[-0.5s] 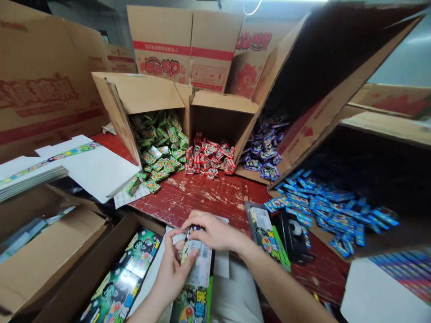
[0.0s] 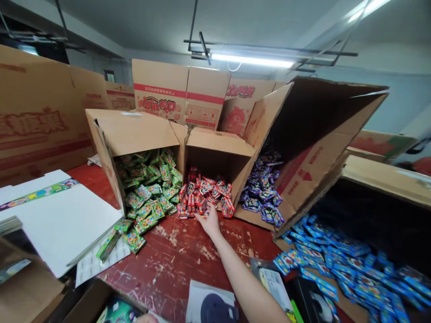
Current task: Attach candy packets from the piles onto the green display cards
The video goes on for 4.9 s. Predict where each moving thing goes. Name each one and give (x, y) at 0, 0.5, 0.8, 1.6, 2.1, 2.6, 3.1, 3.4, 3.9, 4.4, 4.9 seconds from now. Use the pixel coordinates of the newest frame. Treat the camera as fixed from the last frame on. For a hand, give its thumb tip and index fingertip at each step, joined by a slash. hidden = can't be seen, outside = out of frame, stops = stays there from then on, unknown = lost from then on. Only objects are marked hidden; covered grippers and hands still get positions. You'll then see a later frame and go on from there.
red candy packet: hidden (201, 253) (180, 304) hidden hidden hidden hidden hidden hidden hidden hidden
green candy packet: hidden hidden hidden hidden (194, 253) (190, 302) (197, 322) outside outside hidden hidden
right hand: (196, 214)/(201, 207) (206, 252)/(208, 249) (188, 300)/(182, 288) (157, 226)/(149, 220) (194, 244)/(186, 248) (198, 305)/(191, 289) (201, 321)/(197, 307) outside outside outside outside

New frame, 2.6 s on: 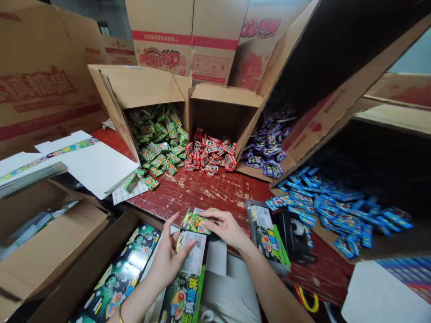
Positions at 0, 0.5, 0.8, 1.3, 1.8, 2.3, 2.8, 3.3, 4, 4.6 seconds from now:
green display card in clear sleeve: (187, 280) (192, 283) (185, 278) (186, 272) (183, 272) (179, 274) (179, 273) (173, 236) (176, 201) (176, 201)
green candy packet: (196, 223) (201, 232) (194, 237) (191, 237) hidden hidden hidden hidden hidden hidden
dark purple plastic disc: (213, 227) (213, 227) (213, 227) (213, 227) (213, 227) (213, 227) (213, 227) (214, 230) (230, 205) (233, 204)
white sticker sheet: (215, 251) (215, 251) (215, 251) (215, 251) (215, 251) (215, 251) (215, 251) (215, 251) (208, 242) (214, 223)
left hand: (192, 239)/(178, 215) (195, 246)/(186, 215) (189, 245)/(182, 228) (185, 249)/(172, 230) (184, 247)/(182, 231) (182, 241)/(183, 241) (182, 232)/(185, 239) (170, 208)/(166, 204) (209, 262)/(223, 250) (187, 236)/(174, 197)
right hand: (202, 224)/(197, 216) (204, 231)/(201, 225) (201, 248)/(197, 236) (199, 254)/(208, 238) (198, 248)/(202, 236) (190, 246)/(190, 244) (194, 247)/(196, 245) (211, 234)/(213, 224) (224, 204)/(228, 201) (215, 228)/(214, 222)

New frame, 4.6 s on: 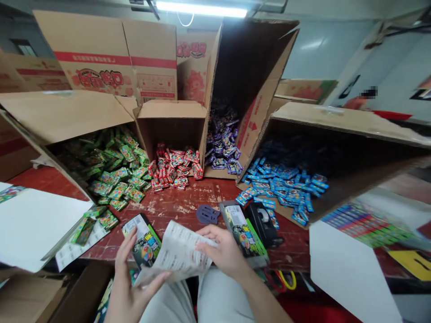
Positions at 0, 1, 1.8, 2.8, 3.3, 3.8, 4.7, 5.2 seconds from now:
dark purple plastic disc: (207, 214) (207, 214) (207, 214) (207, 214) (205, 215) (201, 251) stops
white sticker sheet: (181, 253) (184, 280) (180, 259) (184, 265) (191, 267) (194, 261) stops
left hand: (167, 268)/(144, 228) (176, 234)/(174, 235) (168, 234)/(169, 230) (168, 237)/(165, 245) (177, 240)/(176, 240) (181, 241)/(179, 239) (186, 240)/(185, 237) (150, 255)/(144, 258)
right hand: (197, 244)/(195, 238) (202, 224)/(205, 227) (203, 222)/(203, 224) (207, 222)/(212, 235) (207, 223)/(206, 212) (208, 266)/(204, 243) (211, 227)/(210, 214) (166, 240)/(179, 209)

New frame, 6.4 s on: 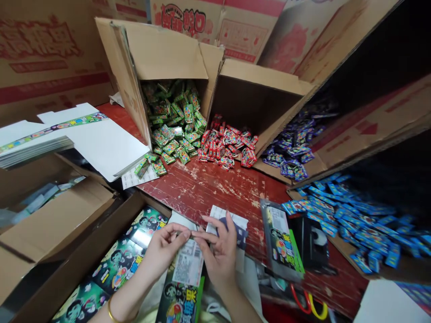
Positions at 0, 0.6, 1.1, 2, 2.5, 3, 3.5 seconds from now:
green display card in clear sleeve: (183, 284) (185, 281) (185, 284) (179, 256) (187, 279) (187, 283) (189, 291)
left hand: (191, 233)/(189, 234) (194, 240)/(188, 233) (195, 245)/(184, 236) (178, 230)/(160, 210) (185, 235)/(182, 233) (188, 235)/(186, 231) (193, 233)/(191, 238)
right hand: (203, 237)/(227, 215) (198, 226)/(208, 197) (193, 234)/(195, 209) (206, 243)/(221, 213) (200, 243)/(209, 226) (201, 236)/(214, 215) (209, 237)/(216, 218)

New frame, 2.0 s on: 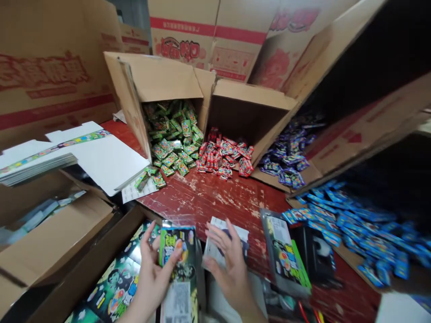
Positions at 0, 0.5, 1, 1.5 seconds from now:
green display card in clear sleeve: (179, 274) (186, 298) (186, 302) (188, 311)
left hand: (178, 245)/(160, 224) (186, 251)/(183, 248) (189, 250)/(187, 247) (194, 248)/(192, 254)
right hand: (207, 259)/(221, 226) (202, 259)/(211, 240) (202, 252)/(215, 228) (210, 252)/(217, 231)

